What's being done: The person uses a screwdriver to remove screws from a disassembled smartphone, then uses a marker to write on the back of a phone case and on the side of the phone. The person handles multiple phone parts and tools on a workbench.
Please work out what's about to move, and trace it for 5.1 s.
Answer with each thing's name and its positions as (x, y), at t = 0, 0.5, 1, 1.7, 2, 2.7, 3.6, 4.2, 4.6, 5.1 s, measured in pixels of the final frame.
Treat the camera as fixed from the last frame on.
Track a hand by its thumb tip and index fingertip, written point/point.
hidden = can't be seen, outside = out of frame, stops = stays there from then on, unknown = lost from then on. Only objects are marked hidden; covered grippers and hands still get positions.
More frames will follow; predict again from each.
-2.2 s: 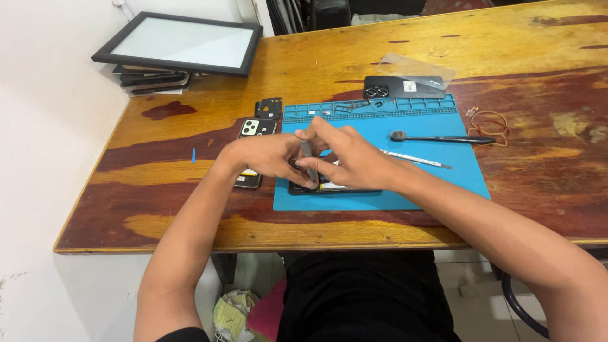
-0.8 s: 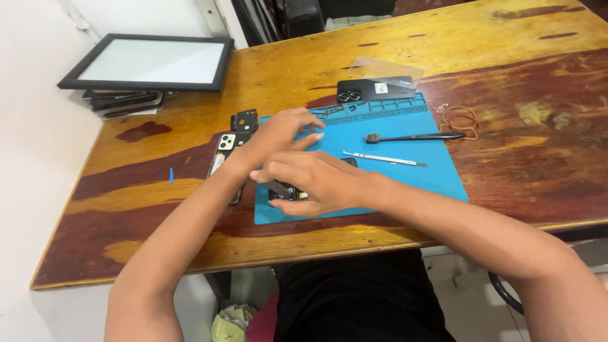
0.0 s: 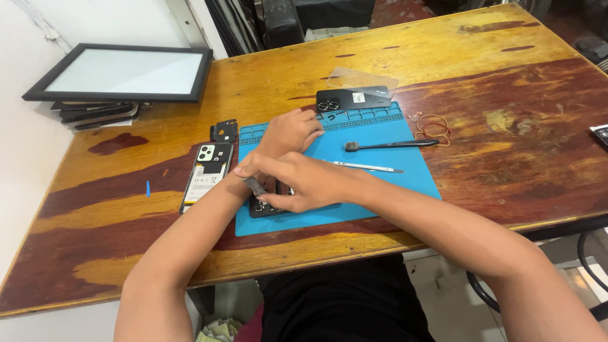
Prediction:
silver precision screwdriver: (255, 186) (255, 179) (295, 99) stops
left hand: (323, 133)/(321, 131) (315, 112)/(314, 113) (269, 109)/(278, 125) (268, 109)/(277, 125) (270, 110)/(279, 126) (270, 110)/(279, 126) (267, 109)/(278, 126) (269, 111)/(276, 130) (268, 111)/(275, 130) (273, 122)/(272, 139)
right hand: (267, 202)/(239, 172) (264, 195)/(242, 166) (293, 106)/(312, 75) (291, 107)/(306, 75) (291, 106)/(306, 76) (290, 106)/(305, 77) (292, 104)/(310, 72) (291, 107)/(305, 75) stops

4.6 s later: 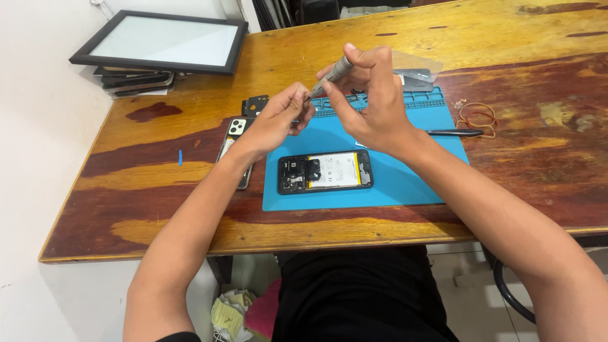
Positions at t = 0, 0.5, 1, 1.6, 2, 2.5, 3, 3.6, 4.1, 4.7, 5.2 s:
silver precision screwdriver: (332, 76) (328, 76) (306, 118) (299, 137) (293, 142) (294, 142) (375, 70) (387, 86) (377, 81) (362, 99) (315, 200)
black phone back cover with white sticker: (403, 81) (403, 81) (403, 81) (403, 81) (403, 81) (403, 81) (403, 81) (382, 80) (373, 76) (358, 69) (304, 174)
left hand: (300, 89)/(305, 109) (305, 101)/(301, 118) (294, 158)/(301, 162) (294, 167)/(302, 168) (282, 150)/(293, 154) (266, 132)/(277, 132) (270, 130)/(271, 125) (274, 131)/(270, 127) (274, 134)/(270, 128) (289, 126)/(283, 114) (307, 130)/(308, 121)
right hand: (327, 84)/(348, 52) (324, 85)/(344, 52) (304, 128)/(306, 98) (300, 148)/(291, 118) (292, 159)/(287, 130) (292, 161)/(284, 131) (363, 75)/(358, 47) (382, 98)/(383, 87) (355, 95)/(373, 84) (363, 86)/(369, 81) (317, 202)/(319, 184)

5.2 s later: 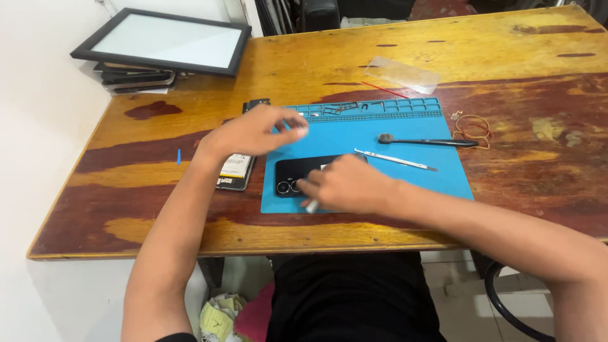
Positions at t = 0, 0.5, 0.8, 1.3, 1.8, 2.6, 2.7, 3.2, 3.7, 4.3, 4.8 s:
silver precision screwdriver: (312, 204) (355, 167) (353, 168) (352, 166) (346, 159) (375, 116) (369, 116) (340, 142) stops
black smartphone body: (313, 161) (328, 176) (331, 176) (333, 177) (332, 177) (340, 115) (332, 99) (313, 116) (317, 119) stops
black phone back cover with white sticker: (306, 177) (322, 175) (323, 177) (325, 176) (323, 175) (324, 115) (317, 100) (304, 116) (306, 120) stops
left hand: (306, 135)/(307, 126) (304, 204)/(321, 157) (302, 206)/(318, 157) (308, 207)/(328, 161) (307, 206)/(313, 155) (266, 86)/(295, 70) (267, 84)/(310, 64) (308, 103)/(312, 78) (307, 104)/(316, 84) (315, 114)/(320, 85) (315, 115)/(320, 87)
right hand: (314, 206)/(316, 189) (355, 205)/(348, 158) (354, 207)/(348, 158) (351, 204)/(350, 158) (345, 201)/(353, 157) (343, 136)/(338, 130) (334, 125)/(326, 122) (316, 147)/(319, 146) (315, 150)/(323, 151) stops

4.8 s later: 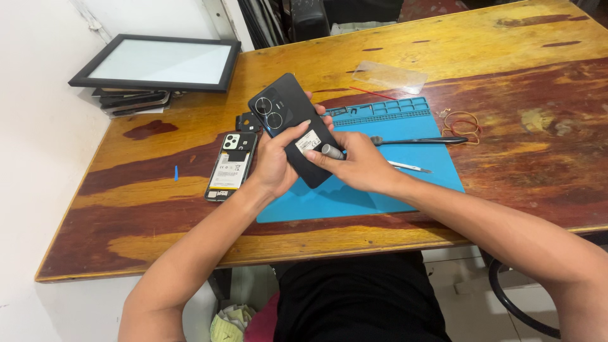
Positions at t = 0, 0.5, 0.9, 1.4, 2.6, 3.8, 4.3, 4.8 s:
silver precision screwdriver: (332, 151) (331, 151) (330, 152) (330, 152) (328, 158) (333, 175) (331, 177) (323, 178)
black smartphone body: (296, 130) (295, 130) (295, 130) (296, 131) (295, 134) (224, 163) (191, 161) (201, 162)
black phone back cover with white sticker: (296, 130) (296, 130) (296, 130) (296, 131) (295, 134) (223, 163) (190, 162) (200, 162)
left hand: (306, 123)/(309, 95) (304, 124)/(309, 96) (305, 123)/(309, 95) (304, 126)/(308, 95) (294, 145)/(307, 100) (240, 140)/(225, 136) (210, 137)/(205, 142) (221, 138)/(209, 140)
right hand: (308, 155)/(318, 159) (307, 156)/(318, 158) (308, 155)/(316, 156) (308, 157)/(315, 156) (302, 177)/(317, 151) (320, 185)/(335, 170) (318, 190)/(333, 173) (311, 203)/(319, 168)

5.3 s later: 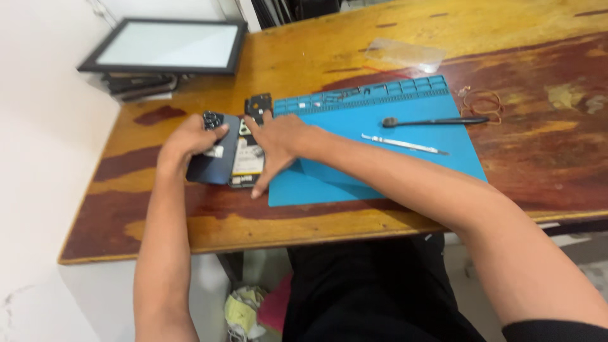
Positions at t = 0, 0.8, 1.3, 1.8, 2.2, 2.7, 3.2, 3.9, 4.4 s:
silver precision screwdriver: (257, 151) (338, 152) (339, 159) (336, 147) (363, 96) (371, 94) (376, 96) (375, 89) (363, 103)
black smartphone body: (214, 149) (234, 158) (249, 171) (250, 159) stops
black phone back cover with white sticker: (214, 149) (237, 157) (249, 171) (246, 156) stops
opened phone with pale green frame and exposed battery: (248, 154) (325, 163) (335, 166) (330, 145) (319, 69) (306, 71) (307, 57) (321, 69) (314, 60)
pale green camera lens cover: (245, 127) (318, 132) (323, 138) (313, 113) (283, 45) (276, 48) (283, 32) (293, 47) (287, 31)
left hand: (233, 124)/(226, 130) (251, 129)/(223, 128) (261, 146)/(228, 131) (313, 127)/(319, 126) (290, 71)/(302, 72) (287, 82)/(304, 80) (331, 114)/(329, 102) (301, 88)/(317, 87) (312, 101)/(307, 84)
right hand: (261, 200)/(249, 114) (348, 204)/(323, 122) (352, 211)/(325, 126) (344, 197)/(325, 106) (335, 123)/(351, 74) (343, 102)/(339, 110) (345, 101)/(342, 105) (350, 90)/(346, 100) (338, 112)/(339, 104)

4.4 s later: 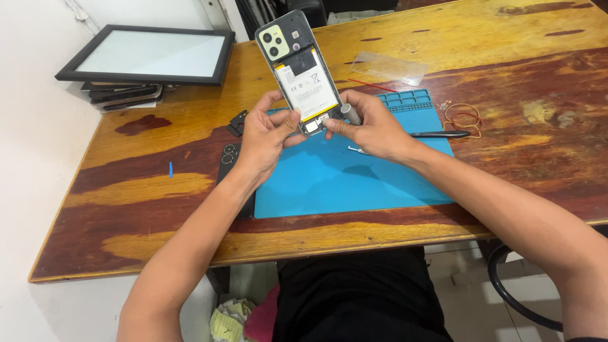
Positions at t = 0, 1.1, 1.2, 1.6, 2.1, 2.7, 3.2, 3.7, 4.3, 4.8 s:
silver precision screwdriver: (350, 114) (353, 111) (351, 111) (338, 131) (370, 143) (356, 103) (345, 126) (341, 131) (343, 131) (335, 141)
opened phone with pale green frame and exposed battery: (299, 74) (297, 63) (297, 62) (296, 83) (287, 116) (283, 90) (300, 125) (305, 138) (305, 137) (267, 111)
pale green camera lens cover: (274, 43) (271, 25) (270, 23) (272, 56) (282, 99) (292, 145) hidden hidden hidden hidden
left hand: (299, 112)/(294, 95) (312, 134)/(295, 81) (316, 134)/(290, 77) (285, 102)/(282, 78) (254, 91)/(305, 87) (301, 115)/(258, 61) (269, 101)/(316, 106) (280, 109)/(319, 120) (281, 112)/(319, 125) (262, 95)/(253, 92)
right hand: (325, 123)/(325, 115) (328, 110)/(316, 111) (327, 110)/(316, 109) (312, 133)/(312, 127) (341, 135)/(340, 129) (337, 99)/(334, 82) (331, 123)/(324, 94) (325, 127)/(316, 98) (326, 128)/(317, 99) (309, 141)/(307, 124)

